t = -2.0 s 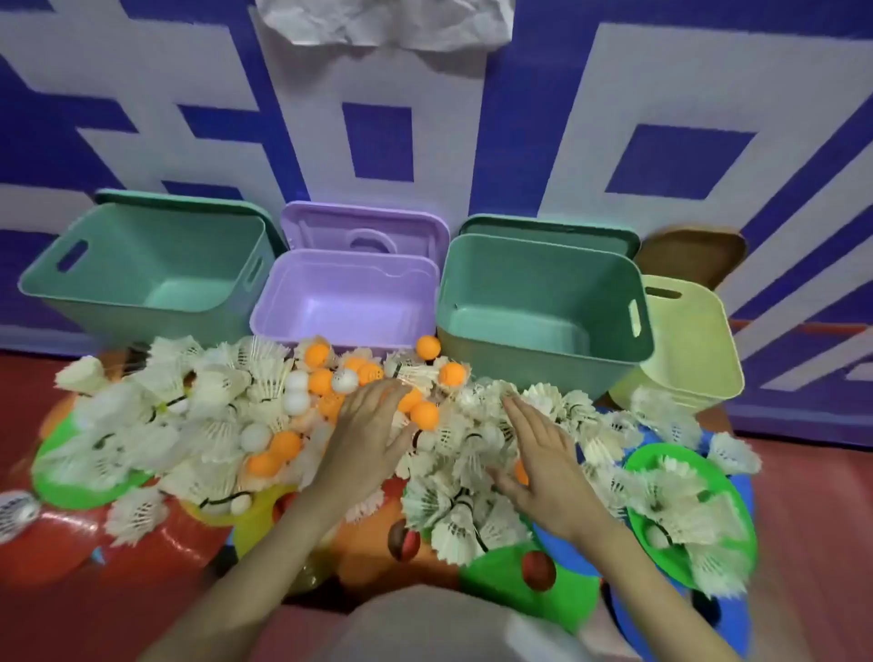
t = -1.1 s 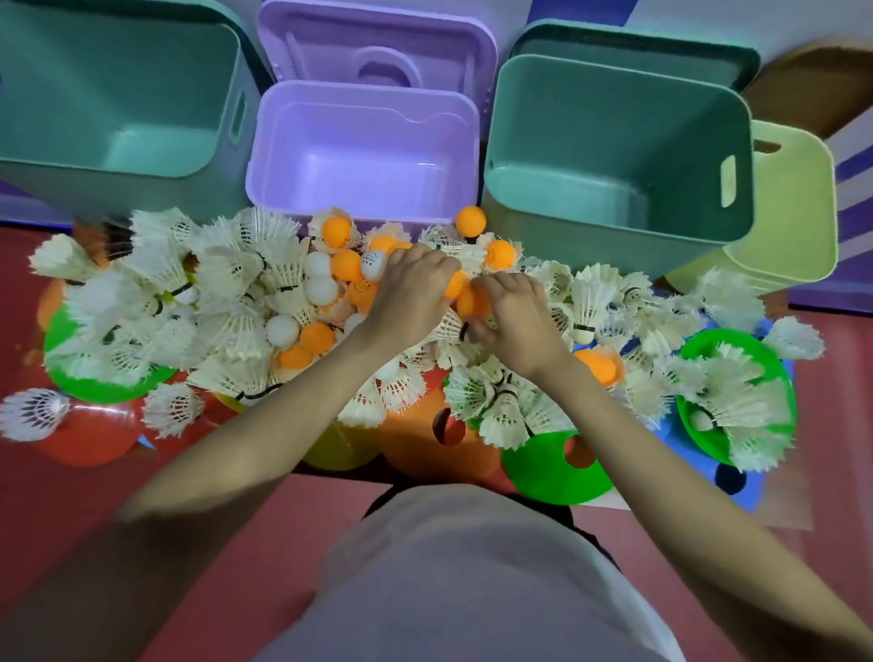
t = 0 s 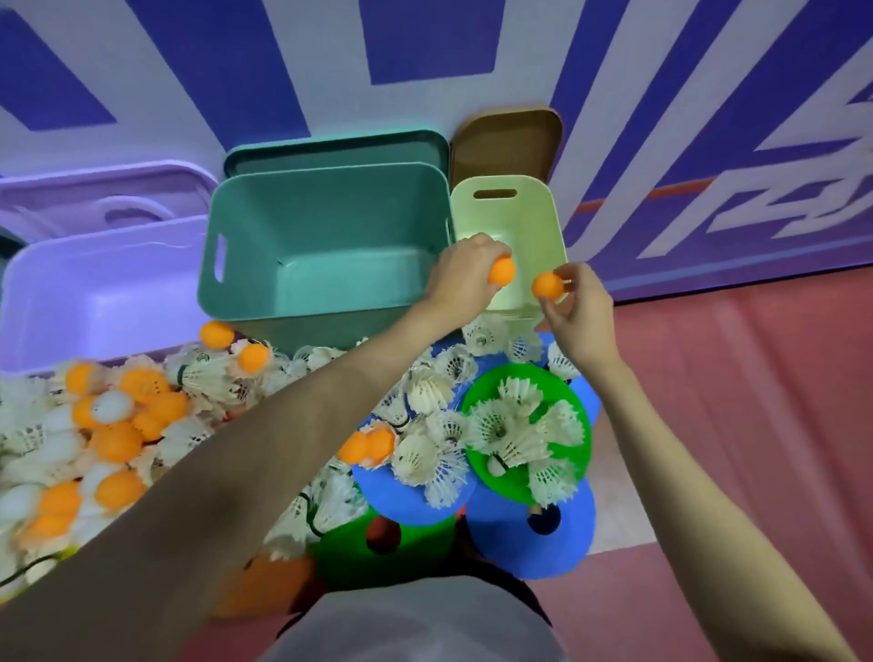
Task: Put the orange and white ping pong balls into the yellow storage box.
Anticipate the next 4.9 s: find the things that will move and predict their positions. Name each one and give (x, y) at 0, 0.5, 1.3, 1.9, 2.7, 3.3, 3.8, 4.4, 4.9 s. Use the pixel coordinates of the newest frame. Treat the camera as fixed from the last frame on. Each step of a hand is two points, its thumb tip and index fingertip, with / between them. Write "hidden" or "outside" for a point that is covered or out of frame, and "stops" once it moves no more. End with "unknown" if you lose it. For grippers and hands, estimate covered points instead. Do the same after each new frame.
orange ping pong ball: (502, 270) (488, 234) stops
orange ping pong ball: (547, 285) (523, 282) stops
orange ping pong ball: (355, 448) (355, 448) (350, 450) (284, 422) (414, 343) (466, 282) (466, 282) hidden hidden
orange ping pong ball: (379, 442) (379, 442) (379, 442) (380, 438) (518, 326) (523, 307) (526, 294) stops
white ping pong ball: (316, 415) (316, 415) (316, 415) (316, 415) (316, 415) (316, 415) (316, 415) (311, 406) (307, 398)
left hand: (495, 281)/(505, 254) (457, 280)/(468, 262) (352, 466)/(353, 444) (302, 431)/(292, 397) (424, 352)/(418, 320) (477, 279)/(482, 254) (266, 389)/(269, 371) (230, 404)/(234, 387) (237, 364)/(244, 349)
right hand: (542, 294)/(555, 278) (517, 314)/(524, 293) (398, 455)/(394, 427) (370, 455)/(390, 446) (509, 338)/(525, 325) (517, 310)/(521, 289) (364, 425)/(349, 398) (309, 428)/(313, 408) (303, 413)/(309, 383)

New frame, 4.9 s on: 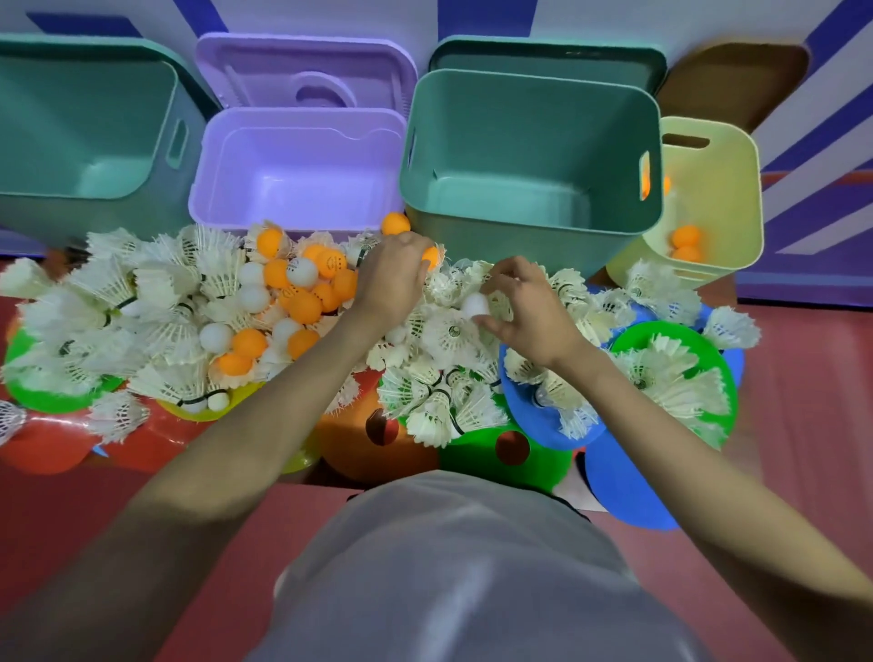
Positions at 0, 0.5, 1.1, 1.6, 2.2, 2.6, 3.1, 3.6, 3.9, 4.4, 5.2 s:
orange ping pong ball: (430, 257) (433, 253) (687, 204) (670, 245) hidden hidden hidden hidden hidden hidden hidden
white ping pong ball: (475, 306) (539, 288) (795, 234) stops
white ping pong ball: (301, 272) (301, 272) (301, 272) (301, 272) (301, 272) (302, 270) (302, 268) (312, 251) (418, 251) (694, 213) (679, 236)
orange ping pong ball: (396, 225) (396, 225) (396, 225) (396, 225) (396, 225) (393, 227) (390, 229) (386, 232) (529, 257) (734, 252) hidden
left hand: (421, 258)/(425, 245) (425, 256)/(429, 243) (682, 217)/(696, 194) (680, 210)/(698, 190) (390, 266)/(392, 243) (326, 259)/(319, 234) (312, 275)/(309, 250) (322, 257)/(315, 237) (428, 259)/(422, 235) (695, 226)/(697, 203) (531, 271)/(538, 247)
right hand: (478, 317)/(485, 291) (524, 303)/(536, 278) (738, 250)/(753, 234) (700, 257)/(717, 232) (510, 303)/(503, 266) (406, 248)/(383, 223) (414, 243)/(398, 236) (398, 244)/(385, 222) (526, 269)/(527, 243) (733, 259)/(743, 234) (600, 309)/(601, 283)

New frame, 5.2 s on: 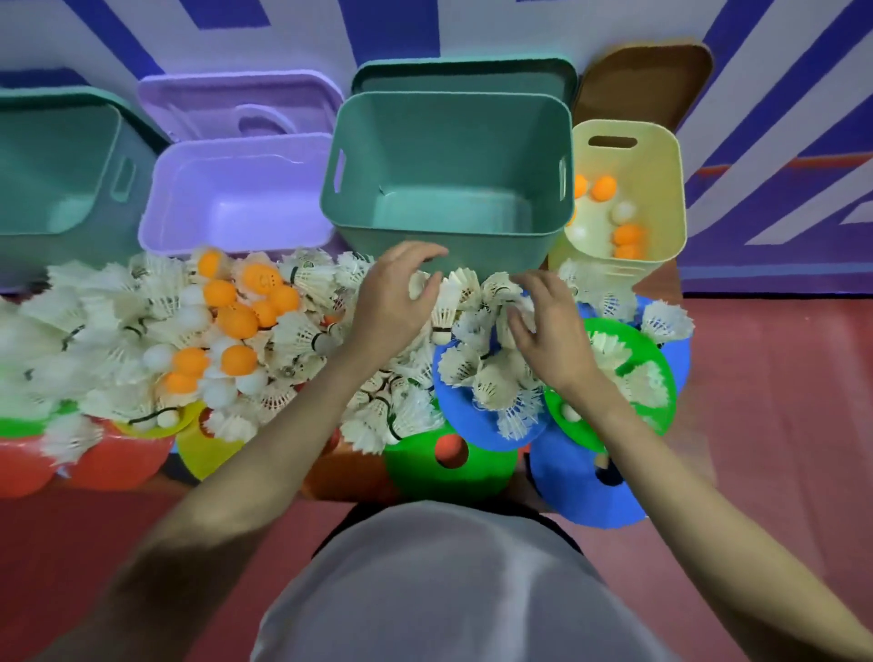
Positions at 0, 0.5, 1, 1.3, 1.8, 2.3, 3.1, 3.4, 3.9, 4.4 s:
orange ping pong ball: (239, 360) (239, 360) (221, 361) (167, 335) (207, 306) (480, 267) (573, 221) hidden hidden hidden
orange ping pong ball: (237, 321) (237, 321) (237, 321) (236, 321) (314, 299) (568, 290) hidden hidden hidden hidden
white ping pong ball: (218, 393) (218, 393) (218, 393) (218, 393) (218, 393) (218, 393) (218, 393) (218, 393) (218, 393) (196, 379)
left hand: (435, 275)/(442, 252) (244, 357)/(241, 337) (231, 371)/(234, 348) (170, 328)/(176, 316) (205, 303)/(220, 294) (499, 292)/(480, 252) (563, 211)/(580, 181) (418, 267)/(427, 239) (234, 399)/(216, 367) (197, 392)/(187, 369)
right hand: (513, 308)/(514, 283) (341, 343)/(337, 310) (271, 329)/(268, 295) (234, 343)/(239, 301) (306, 313)/(320, 284) (561, 299)/(581, 282) (597, 270)/(609, 238) (483, 323)/(487, 294) (308, 399)/(297, 362) (248, 394)/(237, 357)

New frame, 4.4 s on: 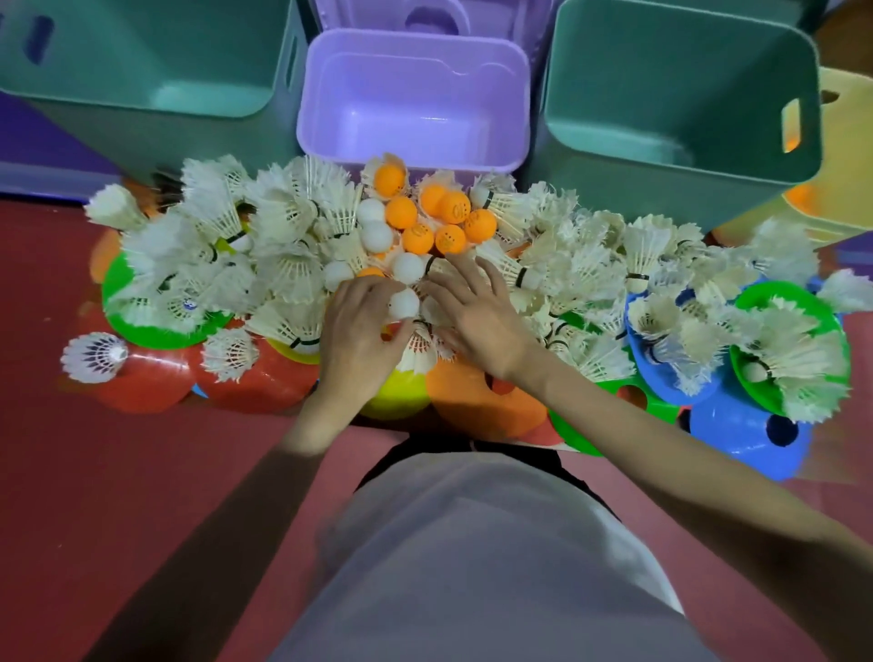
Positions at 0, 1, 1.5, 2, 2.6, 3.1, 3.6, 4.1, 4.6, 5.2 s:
white ping pong ball: (404, 303) (654, 241) (872, 175) hidden hidden hidden hidden hidden hidden hidden
white ping pong ball: (432, 310) (736, 264) outside hidden hidden hidden hidden hidden hidden hidden
white ping pong ball: (406, 268) (406, 268) (406, 268) (406, 268) (408, 268) (410, 269) (405, 245) (494, 218) (765, 203) (855, 193)
orange ping pong ball: (454, 206) (454, 206) (454, 206) (454, 206) (454, 206) (454, 206) (449, 208) (586, 182) (848, 229) outside
left hand: (405, 318)/(396, 291) (644, 260)/(653, 228) (865, 183)/outside (814, 166)/(824, 139) (446, 265)/(434, 228) (419, 288)/(406, 250) (411, 259)/(399, 230) (509, 234)/(493, 205) (774, 222)/(779, 188) (858, 155)/(869, 124)
right hand: (441, 325)/(431, 284) (733, 277)/(742, 249) outside (813, 241)/(816, 213) (559, 294)/(551, 261) (469, 234)/(466, 191) (469, 214)/(458, 199) (588, 195)/(594, 163) (847, 238)/(862, 216) outside

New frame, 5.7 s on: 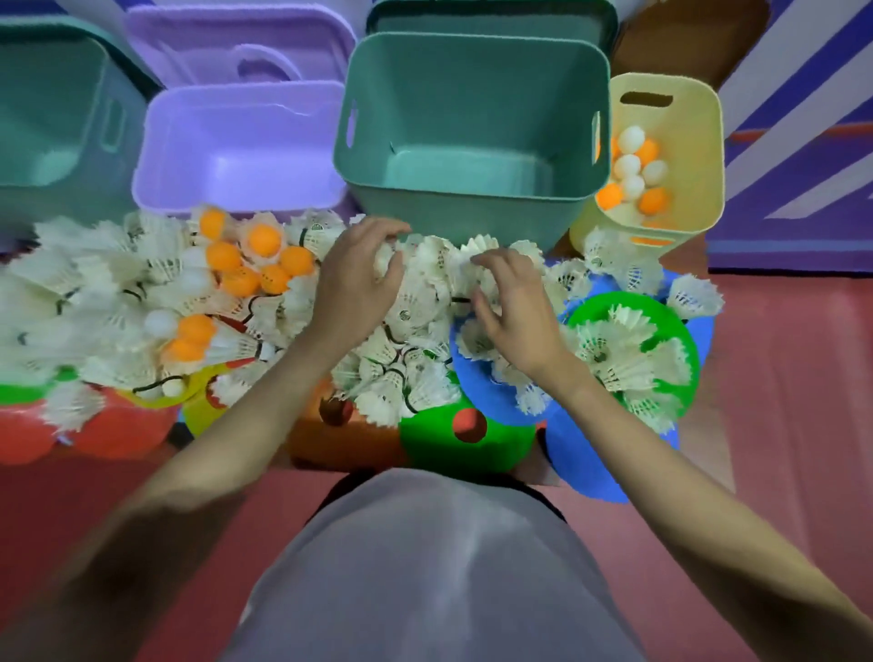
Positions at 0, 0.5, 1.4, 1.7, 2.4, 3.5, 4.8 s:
orange ping pong ball: (240, 281) (240, 281) (229, 267) (278, 250) (645, 172) hidden hidden
orange ping pong ball: (296, 261) (296, 261) (287, 245) (386, 236) (693, 199) hidden hidden
orange ping pong ball: (224, 257) (224, 257) (224, 257) (224, 257) (224, 257) hidden (298, 216)
orange ping pong ball: (274, 278) (274, 278) (274, 278) (274, 278) (274, 278) (274, 278) (398, 217)
left hand: (394, 255)/(404, 231) (233, 289)/(228, 262) (229, 279)/(229, 250) (284, 260)/(277, 231) (641, 181)/(655, 155) (228, 276)/(238, 258) (295, 225)/(294, 199)
right hand: (479, 288)/(478, 265) (317, 292)/(311, 260) (280, 249)/(269, 233) (371, 242)/(377, 223) (690, 201)/(701, 186) (331, 288)/(328, 259) (387, 226)/(397, 202)

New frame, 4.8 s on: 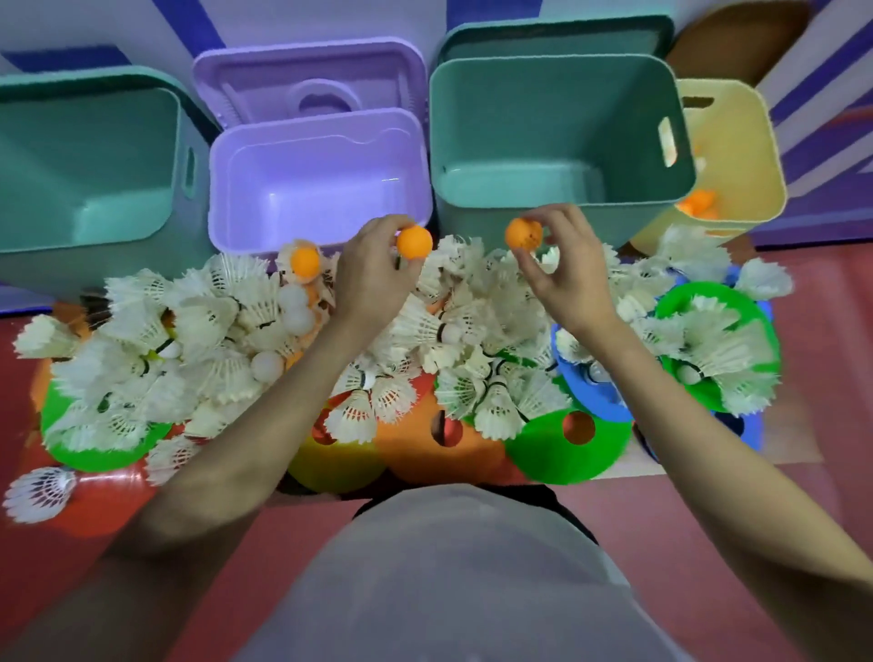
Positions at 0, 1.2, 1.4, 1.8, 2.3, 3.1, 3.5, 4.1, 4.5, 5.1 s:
orange ping pong ball: (306, 262) (306, 262) (306, 262) (306, 262) (308, 259) (390, 220) (600, 224) hidden hidden hidden
orange ping pong ball: (354, 270) (354, 270) (354, 270) (354, 270) (348, 268) (503, 244) (694, 246) hidden hidden hidden
left hand: (421, 252)/(414, 227) (599, 213)/(598, 188) (479, 253)/(476, 226) (303, 272)/(295, 252) (307, 263)/(298, 244) (392, 235)/(379, 207) (600, 242)/(602, 212) (736, 157)/(738, 129) (550, 221)/(549, 202) (300, 329)/(292, 306)
right hand: (519, 245)/(525, 220) (658, 250)/(658, 230) (560, 278)/(558, 254) (396, 296)/(392, 269) (355, 270)/(356, 265) (501, 259)/(514, 234) (696, 255)/(708, 231) (755, 200)/(771, 172) (623, 272)/(622, 241) (395, 338)/(382, 307)

